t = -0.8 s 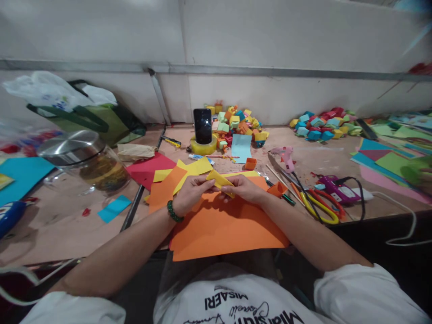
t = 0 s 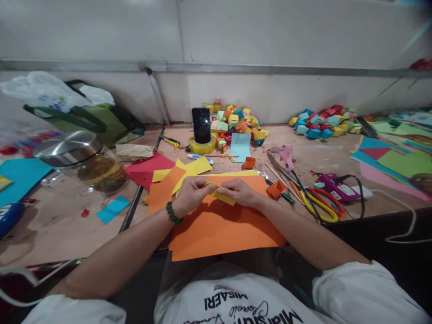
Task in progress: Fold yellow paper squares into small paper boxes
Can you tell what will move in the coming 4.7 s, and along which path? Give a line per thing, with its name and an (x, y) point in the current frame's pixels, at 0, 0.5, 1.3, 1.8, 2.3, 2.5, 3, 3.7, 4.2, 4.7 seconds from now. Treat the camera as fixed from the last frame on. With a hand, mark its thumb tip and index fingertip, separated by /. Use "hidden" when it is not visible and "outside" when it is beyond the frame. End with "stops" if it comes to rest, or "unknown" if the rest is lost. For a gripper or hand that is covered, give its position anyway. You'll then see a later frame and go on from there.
folded yellow paper: (219, 193) (220, 191) (216, 180) (217, 181) (215, 191) (215, 191) (216, 192) (214, 192) (213, 193) (213, 189)
left hand: (219, 185)/(210, 194) (218, 182)/(212, 189) (211, 175)/(207, 176) (218, 187)/(217, 183) (220, 196)/(217, 199) (218, 196)/(215, 199) (222, 197)/(215, 200) (221, 191)/(217, 198) (225, 192)/(217, 203) (224, 199)/(217, 195)
right hand: (215, 192)/(223, 200) (217, 189)/(219, 200) (228, 193)/(214, 175) (225, 177)/(225, 180) (224, 185)/(224, 192) (224, 185)/(225, 192) (222, 187)/(225, 191) (220, 184)/(224, 188) (221, 186)/(223, 189) (226, 178)/(222, 188)

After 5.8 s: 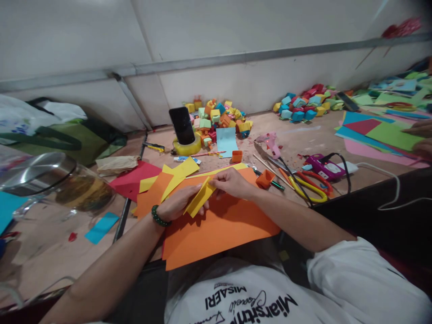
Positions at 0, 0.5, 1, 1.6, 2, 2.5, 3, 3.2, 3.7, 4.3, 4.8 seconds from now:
folded yellow paper: (200, 196) (200, 196) (201, 195) (200, 192) (203, 195) (204, 201) (203, 201) (202, 201) (201, 200) (211, 194) (212, 193)
left hand: (206, 183)/(209, 199) (207, 186)/(208, 200) (210, 192)/(209, 199) (208, 189)/(205, 195) (211, 195)/(207, 199) (213, 200)/(208, 206) (214, 200)/(206, 205) (215, 200)/(206, 203) (214, 204)/(206, 206) (209, 200)/(210, 193) (207, 200)/(206, 203)
right hand: (206, 183)/(213, 190) (211, 186)/(214, 190) (206, 184)/(211, 191) (208, 176)/(204, 182) (209, 182)/(210, 187) (211, 187)/(213, 192) (207, 193)/(210, 187) (209, 192)/(210, 187) (210, 195)/(208, 187) (219, 190)/(216, 187) (218, 194)/(213, 186)

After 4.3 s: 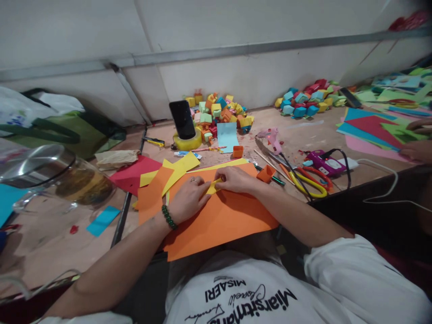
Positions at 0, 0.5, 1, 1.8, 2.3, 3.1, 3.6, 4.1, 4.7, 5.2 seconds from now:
left hand: (209, 194)/(210, 188) (208, 195)/(207, 197) (203, 191)/(202, 195) (209, 194)/(205, 196) (209, 195)/(204, 197) (201, 220)/(193, 204) (216, 221)/(206, 206) (211, 224)/(202, 212) (212, 184)/(208, 187) (207, 197)/(198, 196)
right hand: (219, 185)/(217, 182) (219, 188)/(214, 181) (217, 193)/(212, 181) (213, 191)/(210, 177) (221, 187)/(217, 164) (222, 187)/(215, 165) (209, 192)/(210, 163) (226, 186)/(221, 165) (213, 176)/(211, 169) (219, 186)/(219, 187)

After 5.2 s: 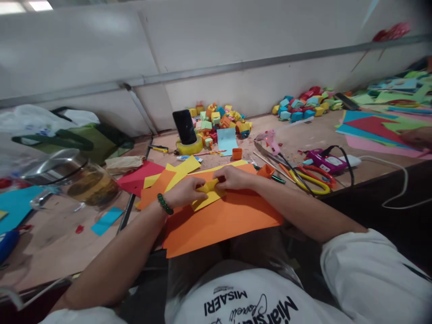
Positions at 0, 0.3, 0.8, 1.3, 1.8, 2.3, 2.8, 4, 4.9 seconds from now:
folded yellow paper: (209, 193) (211, 193) (213, 194) (213, 195) (201, 178) (201, 180) (201, 181) (197, 188) (207, 174)
left hand: (207, 196)/(198, 194) (200, 194)/(200, 199) (201, 200)/(205, 200) (207, 204)/(208, 200) (203, 178)/(201, 186) (205, 173)/(209, 182) (208, 176)/(212, 185) unknown
right hand: (218, 185)/(218, 187) (224, 185)/(219, 187) (226, 189)/(225, 192) (226, 200)/(218, 194) (203, 166)/(207, 168) (200, 169)/(208, 176) (202, 170)/(209, 177) (200, 173)/(209, 177) (210, 163)/(218, 166)

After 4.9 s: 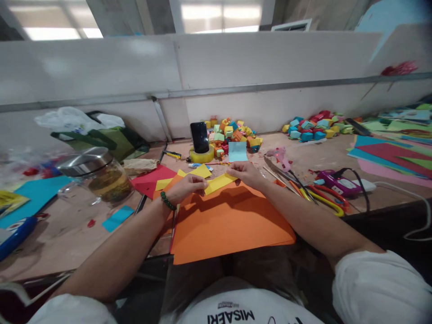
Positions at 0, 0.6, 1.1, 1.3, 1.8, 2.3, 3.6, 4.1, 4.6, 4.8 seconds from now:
folded yellow paper: (219, 183) (218, 193) (213, 199) (214, 198) (217, 198) (218, 198) (217, 199) (221, 195) (222, 191) (221, 190)
left hand: (211, 188)/(205, 193) (212, 203)/(208, 207) (214, 203)/(207, 207) (209, 197)/(209, 198) (213, 204)/(206, 198) (212, 205)/(205, 196) (212, 198)/(204, 194) (211, 199)/(204, 195) (221, 198)/(218, 193) (216, 192)/(214, 195)
right hand: (223, 172)/(229, 176) (225, 184)/(225, 184) (218, 195)/(212, 198) (220, 195)/(215, 200) (217, 192)/(222, 195) (214, 196)/(218, 190) (214, 194)/(216, 188) (226, 185)/(230, 182) (221, 180)/(227, 184) (217, 174)/(223, 180)

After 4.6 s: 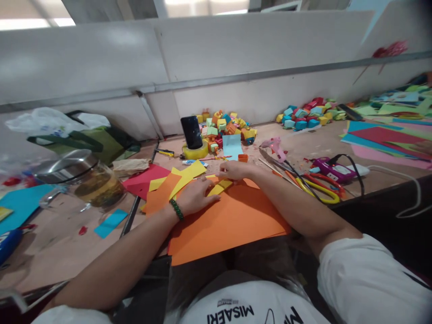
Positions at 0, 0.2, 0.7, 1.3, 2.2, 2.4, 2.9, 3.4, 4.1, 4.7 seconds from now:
folded yellow paper: (219, 186) (217, 185) (212, 187) (207, 187) (211, 186) (209, 186) (200, 179) (198, 174) (201, 168) (205, 182)
left hand: (218, 193)/(214, 188) (212, 188)/(210, 191) (206, 190)/(210, 184) (202, 188)/(205, 167) (199, 208)/(199, 213) (204, 206)/(198, 212) (203, 180)/(199, 186) (203, 178)/(203, 171) (201, 175)/(202, 167) (198, 174)/(193, 160)
right hand: (216, 175)/(223, 179) (212, 169)/(219, 175) (224, 176)/(217, 173) (212, 191)/(214, 185) (225, 181)/(224, 175) (222, 176)/(219, 178) (208, 172)/(207, 164) (205, 182)/(202, 166) (213, 165)/(205, 152) (217, 185)/(213, 190)

